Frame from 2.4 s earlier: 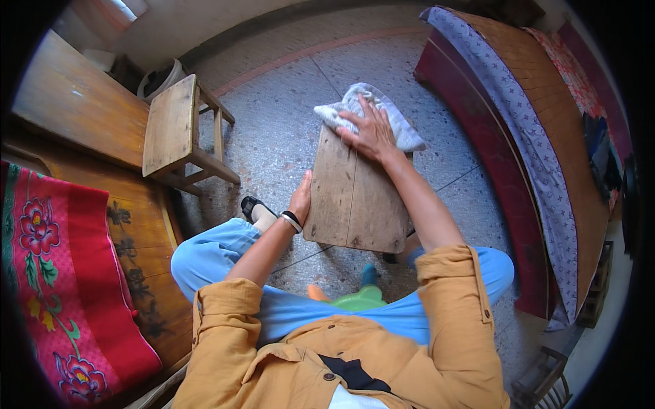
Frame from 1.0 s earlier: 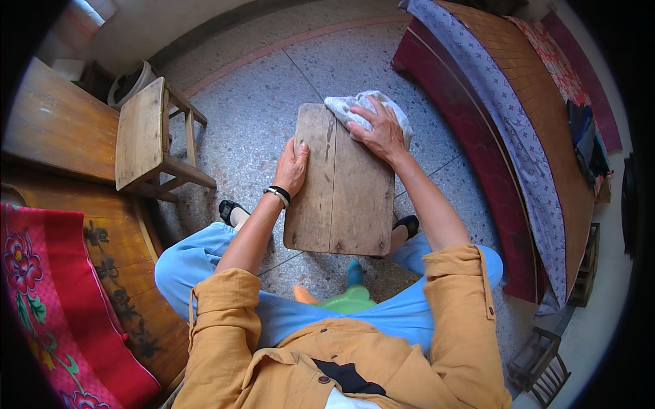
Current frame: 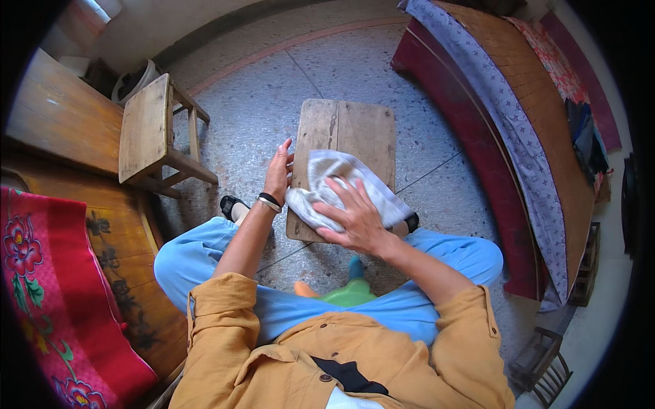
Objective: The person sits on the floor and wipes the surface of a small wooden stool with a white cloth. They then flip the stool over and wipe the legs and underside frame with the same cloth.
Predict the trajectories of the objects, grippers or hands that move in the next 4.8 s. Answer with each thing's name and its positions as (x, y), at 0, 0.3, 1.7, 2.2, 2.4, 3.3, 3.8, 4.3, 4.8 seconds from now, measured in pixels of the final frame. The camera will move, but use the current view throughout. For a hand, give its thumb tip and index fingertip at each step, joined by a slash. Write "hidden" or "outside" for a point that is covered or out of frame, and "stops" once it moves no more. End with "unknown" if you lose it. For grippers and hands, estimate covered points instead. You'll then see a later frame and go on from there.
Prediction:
white cloth: (343, 191) (383, 130) (380, 129) (382, 191) (368, 161) (293, 149) (275, 218) (283, 191) (293, 142)
left hand: (283, 147)/(289, 142) (315, 156)/(298, 139) (318, 160)/(302, 145) (320, 161)/(302, 144) (303, 148)/(285, 125) (294, 131)/(285, 114) (278, 206)/(270, 180) (289, 171)/(273, 149) (306, 116)/(291, 100)
right hand: (321, 224)/(317, 197) (372, 152)/(382, 129) (375, 150)/(379, 129) (375, 214)/(382, 186) (368, 182)/(379, 147) (346, 152)/(359, 131) (338, 156)/(355, 134) (342, 157)/(357, 135) unknown

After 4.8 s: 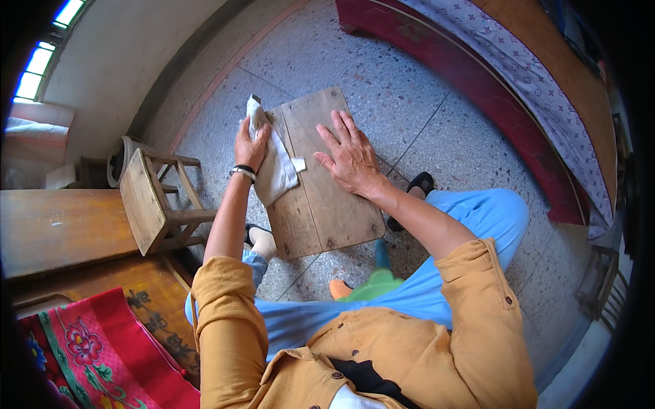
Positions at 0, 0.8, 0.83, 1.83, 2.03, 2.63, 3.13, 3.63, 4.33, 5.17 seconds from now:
white cloth: (271, 158) (271, 157) (273, 157) (284, 208) (288, 237) (288, 220) (272, 164) (283, 218) (319, 179) (325, 162)
left hand: (271, 130)/(253, 120) (271, 128)/(250, 118) (271, 124)/(250, 117) (286, 185)/(262, 168) (296, 230)/(273, 205) (292, 215)/(270, 194) (274, 133)/(255, 125) (299, 235)/(285, 212) (349, 189)/(351, 163) (350, 189)/(350, 164)

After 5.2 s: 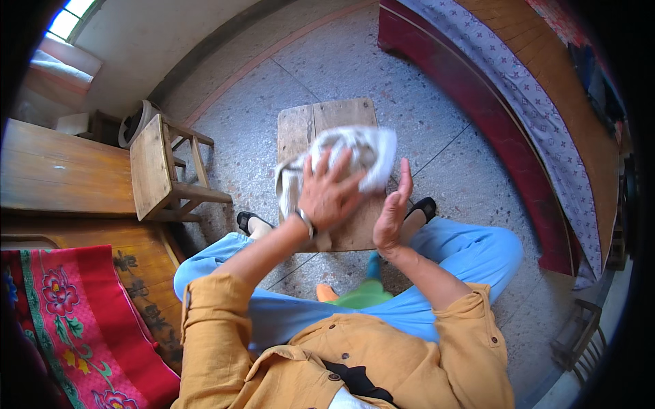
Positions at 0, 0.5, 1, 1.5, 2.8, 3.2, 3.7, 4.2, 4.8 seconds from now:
white cloth: (338, 167) (323, 123) (341, 198) (330, 166) (303, 133) (334, 200) (307, 178) (284, 147) (286, 141)
left hand: (356, 196)/(361, 172) (351, 133)/(348, 112) (354, 240)/(367, 219) (358, 190)/(359, 167) (331, 133)/(324, 113) (364, 236)/(373, 214) (328, 204)/(329, 181) (295, 138)/(283, 117) (287, 134)/(280, 125)
right hand: (394, 196)/(404, 162) (395, 195)/(402, 161) (399, 197)/(400, 163) (397, 194)/(398, 162) (388, 189)/(391, 161) (396, 190)/(392, 162) (394, 187)/(392, 160) (382, 184)/(381, 160) (383, 185)/(381, 162)

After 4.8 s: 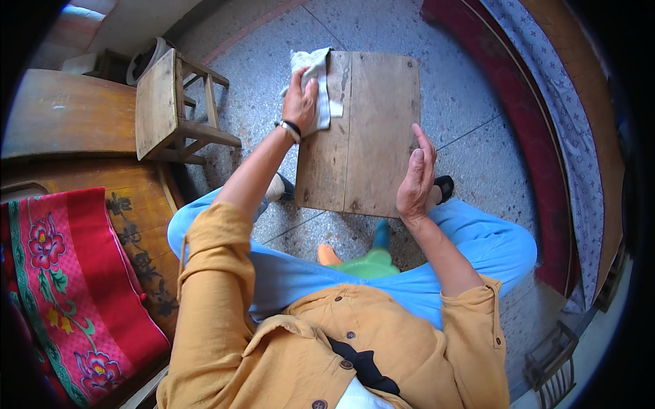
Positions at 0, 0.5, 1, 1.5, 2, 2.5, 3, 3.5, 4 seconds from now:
white cloth: (312, 87) (275, 58) (362, 120) (385, 91) (368, 178) (363, 122) (390, 89) (402, 119) (401, 161)
left hand: (315, 80)/(308, 70) (275, 81)/(271, 69) (329, 100)/(324, 81) (336, 100)/(333, 79) (335, 100)/(333, 81) (302, 93)/(307, 78) (325, 109)/(301, 90) (323, 161)/(307, 148) (342, 76)/(319, 90)
right hand: (417, 151)/(417, 128) (416, 152)/(417, 128) (341, 146)/(353, 104) (388, 92)/(409, 64) (371, 207)/(362, 173) (344, 139)/(341, 108) (391, 100)/(402, 71) (416, 115)/(406, 112) (398, 167)/(401, 159)

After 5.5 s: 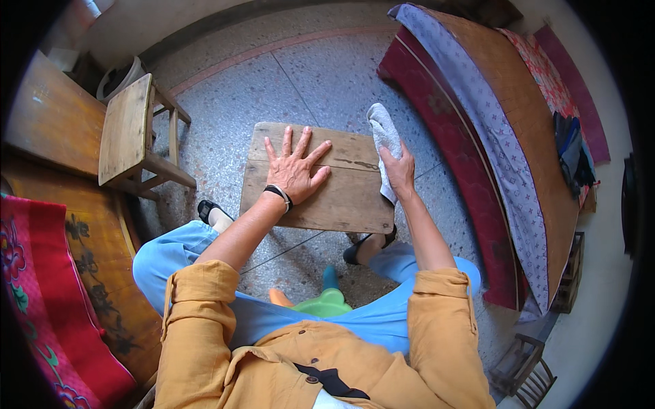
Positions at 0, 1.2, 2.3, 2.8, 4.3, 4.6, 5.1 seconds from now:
white cloth: (385, 145) (386, 169) (297, 160) (270, 164) (258, 170) (262, 172) (261, 153)
right hand: (383, 149)/(390, 136) (382, 172)/(400, 153) (355, 154)/(359, 138) (343, 167)/(353, 150) unknown

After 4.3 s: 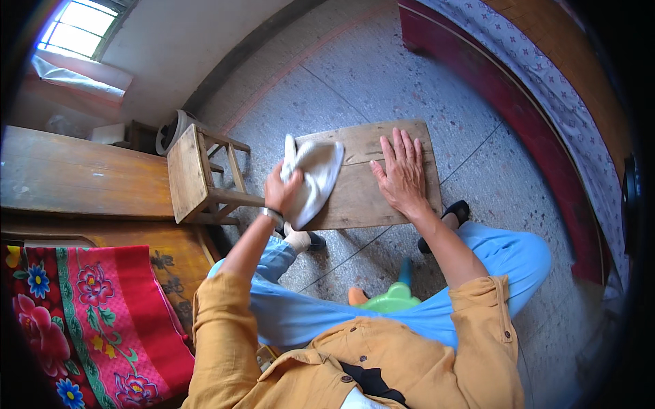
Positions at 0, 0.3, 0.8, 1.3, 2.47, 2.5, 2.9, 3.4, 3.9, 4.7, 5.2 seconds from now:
white cloth: (310, 179) (314, 180) (310, 162) (311, 227) (310, 171) (312, 171) (290, 180) (303, 170) (356, 203) (366, 153) (368, 143)
small wooden stool: (361, 176) (361, 176) (361, 176) (361, 176) (361, 176) (361, 176) (354, 181) (395, 166) (401, 186) (397, 192) (396, 193)
left hand: (299, 173)/(290, 162) (302, 175)/(289, 164) (298, 155)/(291, 156) (299, 220)/(295, 212) (298, 163)/(299, 166) (299, 165)/(300, 167) (274, 177)/(286, 176) (285, 171)/(292, 163) (356, 207)/(350, 183) (368, 150)/(357, 126) (368, 146)/(357, 124)

